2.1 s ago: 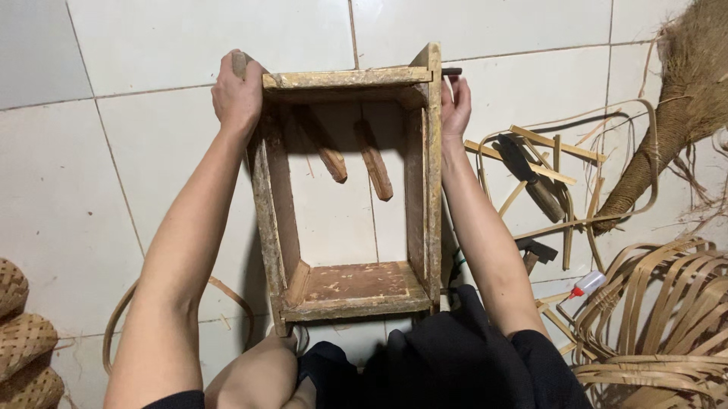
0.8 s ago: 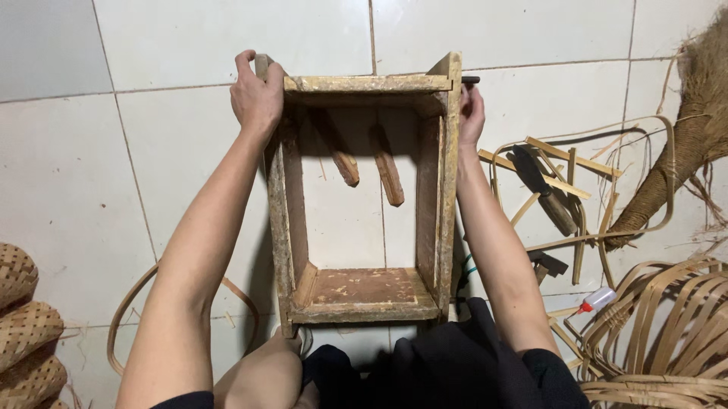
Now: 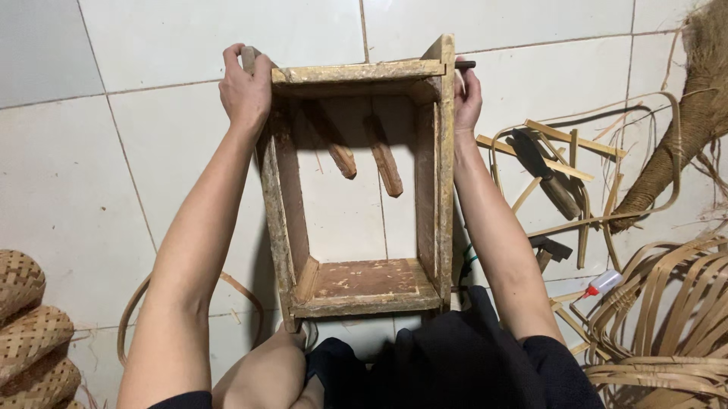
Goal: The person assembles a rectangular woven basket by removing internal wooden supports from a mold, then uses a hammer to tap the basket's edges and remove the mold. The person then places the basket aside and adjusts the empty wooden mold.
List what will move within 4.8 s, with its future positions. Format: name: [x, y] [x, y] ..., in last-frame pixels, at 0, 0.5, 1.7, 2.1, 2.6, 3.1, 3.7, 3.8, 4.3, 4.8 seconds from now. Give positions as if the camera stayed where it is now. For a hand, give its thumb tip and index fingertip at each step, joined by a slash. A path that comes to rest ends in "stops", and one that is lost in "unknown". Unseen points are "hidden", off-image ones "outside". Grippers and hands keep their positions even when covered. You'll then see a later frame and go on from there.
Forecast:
rectangular wooden mold: [359, 191] [356, 192] [353, 191] [359, 193] [356, 196] [354, 189] [345, 182] [341, 177] [322, 156] [322, 156]
left hand: [262, 63]/[241, 51] [263, 63]/[243, 53] [258, 62]/[250, 58] [273, 62]/[277, 73] [275, 64]/[279, 73] [269, 56]/[269, 73] [294, 235]/[268, 206] [289, 231]/[272, 203] [283, 303]/[281, 289] [276, 293]/[271, 279]
right hand: [471, 76]/[449, 67] [465, 82]/[455, 87] [444, 61]/[448, 48] [441, 58]/[454, 47] [436, 71]/[451, 44] [437, 65]/[448, 65] [425, 239]/[449, 196] [421, 233]/[445, 191] [469, 271]/[449, 256] [469, 270]/[451, 257]

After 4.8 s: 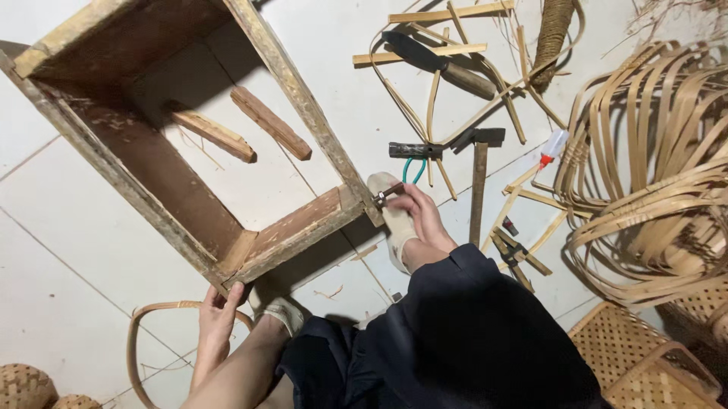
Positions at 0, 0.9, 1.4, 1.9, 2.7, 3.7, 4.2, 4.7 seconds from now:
left hand: [238, 286]/[234, 276] [248, 305]/[220, 277] [248, 305]/[223, 275] [245, 305]/[221, 275] [242, 307]/[217, 278] [239, 308]/[217, 282] [240, 310]/[212, 286] [240, 307]/[216, 280]
right hand: [410, 188]/[393, 183] [406, 193]/[389, 187] [408, 194]/[391, 187] [404, 198]/[389, 188] [407, 190]/[385, 188] [402, 192]/[384, 191] [401, 198]/[386, 199] [369, 203]/[369, 195]

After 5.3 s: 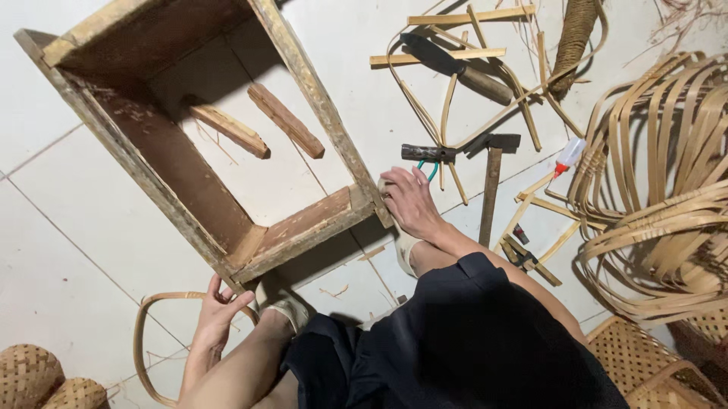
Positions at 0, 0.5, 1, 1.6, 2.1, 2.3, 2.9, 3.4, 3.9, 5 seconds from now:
rectangular wooden mold: [214, 130] [214, 130] [214, 130] [214, 130] [214, 130] [214, 130] [214, 130] [214, 130] [208, 125] [178, 112]
black tubular socket wrench: [429, 153] [429, 153] [425, 154] [406, 188] [424, 178] [426, 180] [430, 187] [434, 192] outside hidden
left hand: [250, 294]/[227, 264] [250, 294]/[228, 262] [248, 293]/[248, 283] [249, 292]/[248, 285] [257, 287]/[260, 275] [258, 287]/[260, 273] [273, 275]/[266, 255] [233, 282]/[219, 242] [79, 46]/[97, 61] [96, 46]/[116, 56]
right hand: [384, 193]/[382, 186] [386, 196]/[387, 192] [428, 157]/[416, 144] [404, 189]/[386, 183] [393, 192]/[389, 182] [395, 199]/[393, 188] [406, 204]/[406, 195] [437, 204]/[436, 192] outside outside

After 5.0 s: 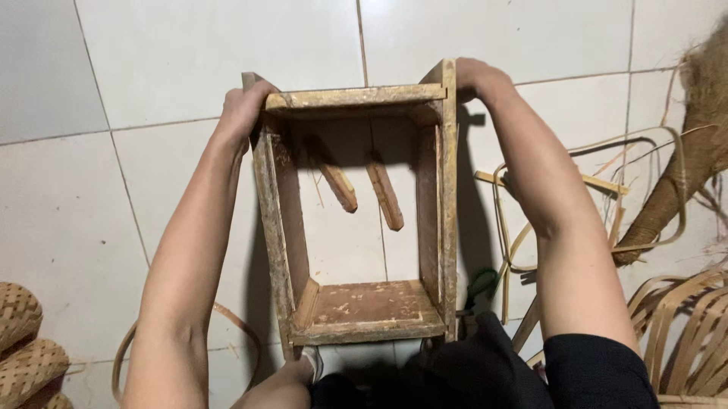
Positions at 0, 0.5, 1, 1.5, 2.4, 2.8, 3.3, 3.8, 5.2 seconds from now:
rectangular wooden mold: [357, 211] [352, 212] [350, 216] [356, 217] [358, 209] [356, 217] [359, 208] [359, 208] [329, 228]
brown wooden corner wedge: [386, 194] [386, 194] [386, 194] [386, 194] [386, 194] [386, 194] [386, 194] [399, 242] [426, 295]
pale-edged wooden corner wedge: [336, 181] [336, 181] [336, 181] [336, 181] [336, 181] [336, 181] [336, 181] [336, 181] [326, 160]
left hand: [272, 91]/[278, 100] [277, 90]/[284, 102] [279, 91]/[288, 104] [278, 93]/[287, 105] [284, 94]/[290, 104] [286, 98]/[290, 108] [389, 156]/[386, 142] [398, 226]/[392, 224] [263, 189]/[261, 172]
right hand: [438, 95]/[437, 94] [433, 78]/[437, 80] [431, 81]/[437, 76] [443, 79]/[441, 75] [443, 89]/[450, 88] [446, 81]/[451, 77] [444, 85]/[455, 84] [475, 114]/[479, 87] [354, 198]/[335, 192]

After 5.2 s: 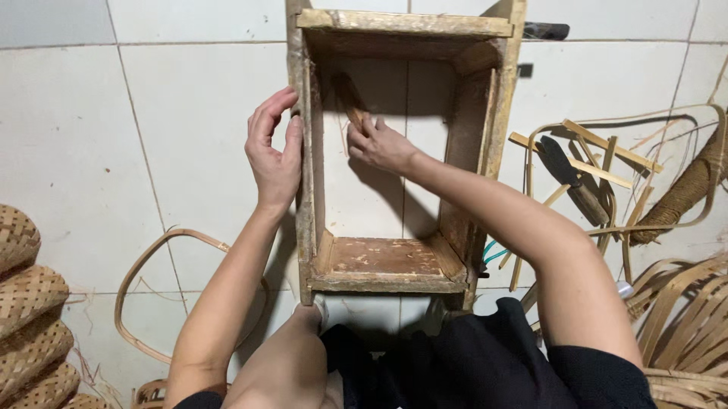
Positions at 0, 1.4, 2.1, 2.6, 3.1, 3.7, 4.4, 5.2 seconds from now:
pale-edged wooden corner wedge: [350, 105] hidden hidden [316, 45] [331, 48] [330, 51] [327, 60] [327, 52]
left hand: [297, 121]/[296, 101] [319, 55]/outside [312, 76]/outside [313, 57]/outside [310, 59]/outside [323, 58]/outside [277, 25]/outside [314, 59]/[308, 31]
right hand: [375, 151]/[355, 142] [316, 60]/[312, 53] [320, 35]/[301, 25] [339, 22]/outside outside [514, 7]/[520, 37] [492, 22]/[503, 44] [481, 27]/[499, 36]

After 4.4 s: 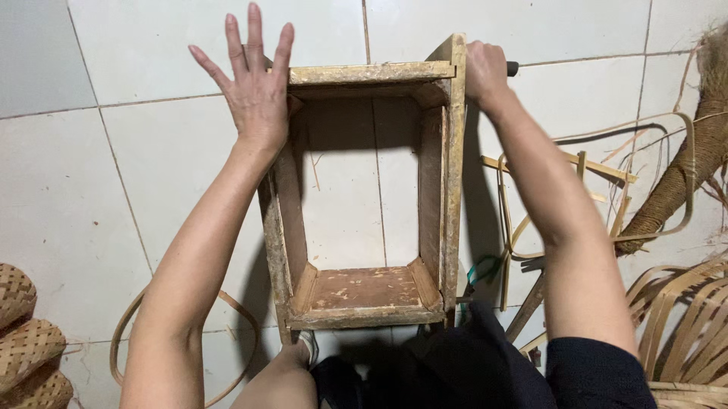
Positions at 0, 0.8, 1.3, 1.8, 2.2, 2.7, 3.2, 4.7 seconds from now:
left hand: [245, 76]/[288, 29] [282, 105]/[272, 82] [277, 96]/[264, 86] [288, 107]/[267, 83] [286, 106]/[269, 86] [276, 91]/[283, 93] [302, 102]/[290, 92] [284, 96]/[266, 88]

